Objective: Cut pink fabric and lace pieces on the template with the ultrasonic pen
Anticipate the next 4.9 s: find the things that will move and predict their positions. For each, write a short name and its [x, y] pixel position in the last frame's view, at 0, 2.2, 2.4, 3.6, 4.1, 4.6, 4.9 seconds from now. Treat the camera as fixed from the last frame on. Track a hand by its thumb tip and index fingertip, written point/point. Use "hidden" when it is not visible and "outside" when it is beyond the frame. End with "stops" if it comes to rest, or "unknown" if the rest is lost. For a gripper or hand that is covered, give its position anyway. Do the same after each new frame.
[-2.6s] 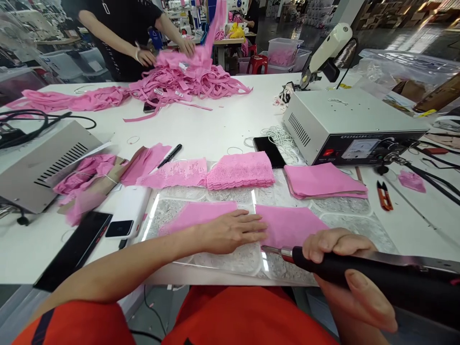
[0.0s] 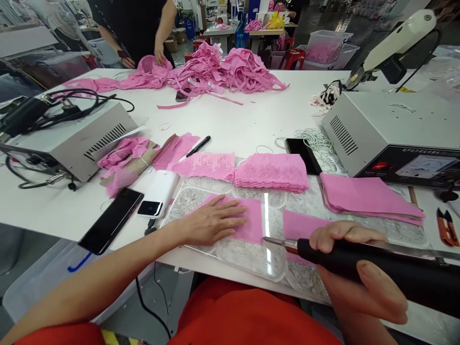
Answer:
black ultrasonic cutting pen: [388, 269] [290, 240] [271, 237] hidden [244, 218] [294, 189] [295, 190]
left hand: [233, 233]/[247, 222] [187, 220]/[213, 219] [187, 220]/[213, 219] [190, 221]/[211, 220] [187, 222]/[210, 218] [212, 230]/[224, 218] [212, 230]/[223, 216]
right hand: [361, 260]/[350, 240] [290, 235]/[285, 218] [266, 235]/[259, 216] unknown

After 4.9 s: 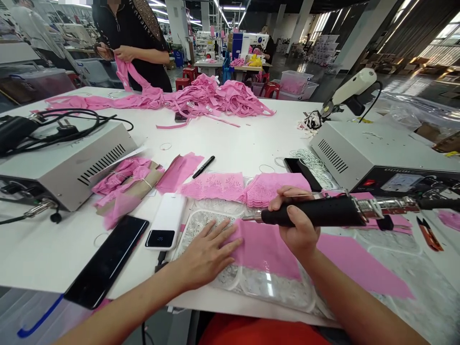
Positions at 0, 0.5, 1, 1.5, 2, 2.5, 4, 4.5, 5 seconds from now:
black ultrasonic cutting pen: [332, 212] [325, 211] [322, 211] [411, 215] [434, 228] [432, 230] [455, 246] outside outside
left hand: [231, 257]/[242, 240] [231, 257]/[241, 240] [231, 256]/[242, 241] [231, 252]/[242, 237] [235, 249]/[246, 233] [234, 249]/[246, 233] [276, 299]/[287, 279] stops
right hand: [288, 207]/[287, 197] [283, 207]/[282, 197] [279, 206]/[279, 204] [345, 206]/[342, 199] [366, 215]/[366, 210] [366, 217]/[362, 210] [380, 233]/[375, 226] [405, 249]/[394, 238] [403, 256]/[387, 245]

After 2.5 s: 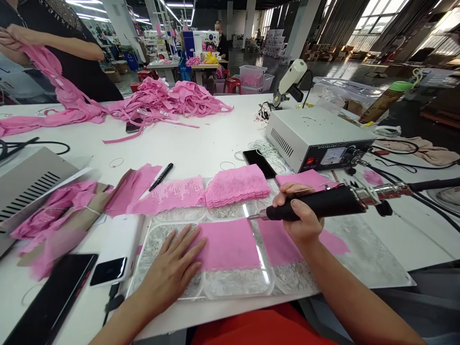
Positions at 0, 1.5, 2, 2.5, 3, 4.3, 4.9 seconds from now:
black ultrasonic cutting pen: [333, 202] [347, 212] [362, 220] [358, 226] [345, 211] [279, 204] [262, 204]
left hand: [197, 260]/[207, 239] [239, 297]/[248, 274] [238, 298]/[247, 276] [237, 298]/[247, 276] [212, 281]/[222, 261] [190, 281]/[196, 261] [184, 289]/[189, 268]
right hand: [292, 201]/[290, 195] [302, 214]/[298, 208] [317, 224]/[309, 216] [314, 231]/[305, 224] [304, 209]/[300, 205] [243, 205]/[244, 201] [235, 206]/[234, 201]

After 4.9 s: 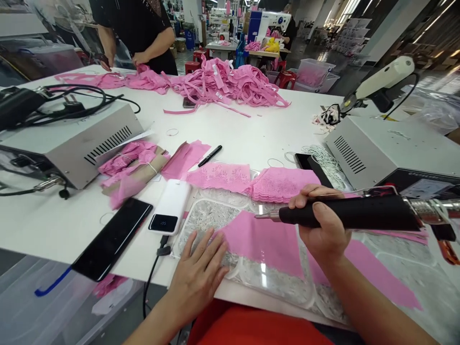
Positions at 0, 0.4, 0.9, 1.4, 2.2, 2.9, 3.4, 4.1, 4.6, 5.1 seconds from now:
black ultrasonic cutting pen: [359, 212] [326, 209] [319, 210] [314, 213] [303, 218] [290, 225] [290, 225] [310, 213] [306, 213] outside
left hand: [222, 261]/[230, 245] [218, 264]/[224, 247] [218, 264]/[223, 247] [217, 267]/[223, 250] [216, 269]/[223, 251] [217, 268]/[222, 251] [217, 267]/[222, 251] [217, 268]/[221, 251] [215, 267]/[221, 250] [247, 262]/[259, 257]
right hand: [312, 203]/[312, 198] [282, 203]/[283, 197] [278, 203]/[278, 198] [272, 208]/[273, 203] [263, 213]/[263, 210] [251, 221]/[250, 214] [247, 222]/[248, 217] [270, 210]/[269, 204] [270, 210]/[269, 204] [457, 227]/[448, 218]

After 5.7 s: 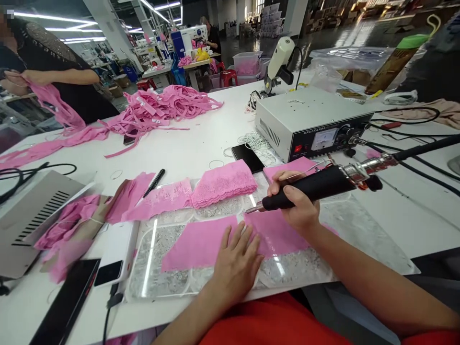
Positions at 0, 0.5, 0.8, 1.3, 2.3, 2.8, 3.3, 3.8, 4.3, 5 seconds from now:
black ultrasonic cutting pen: [325, 183] [318, 186] [317, 184] [326, 188] [327, 195] [328, 196] [371, 182] [358, 184] [404, 181] [387, 184]
left hand: [257, 253]/[261, 237] [258, 253]/[261, 237] [258, 253]/[260, 237] [257, 274]/[260, 261] [259, 276]/[262, 261] [259, 276]/[263, 261] [253, 245]/[256, 229] [254, 246]/[256, 229] [250, 245]/[255, 228] [251, 244]/[254, 228]
right hand: [284, 189]/[284, 182] [280, 189]/[280, 184] [278, 189]/[279, 186] [292, 194]/[288, 189] [294, 206]/[288, 201] [294, 203]/[291, 199] [320, 185]/[318, 181] [311, 186]/[311, 183] [345, 181]/[343, 177] [333, 184]/[334, 181]

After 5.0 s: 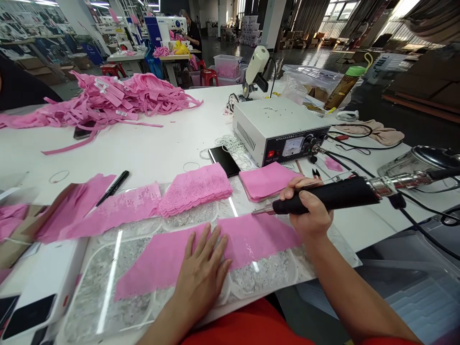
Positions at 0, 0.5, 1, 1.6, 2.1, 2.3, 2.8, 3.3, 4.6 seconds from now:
black ultrasonic cutting pen: [342, 194] [363, 192] [367, 194] [395, 205] [399, 209] [392, 208] [396, 204] [431, 222] outside
right hand: [300, 193]/[300, 189] [314, 190]/[315, 187] [319, 191]/[320, 189] [342, 200]/[342, 195] [344, 204]/[343, 198] [341, 202]/[340, 196] [343, 199]/[343, 195] [370, 213]/[366, 207] [393, 223]/[388, 217]

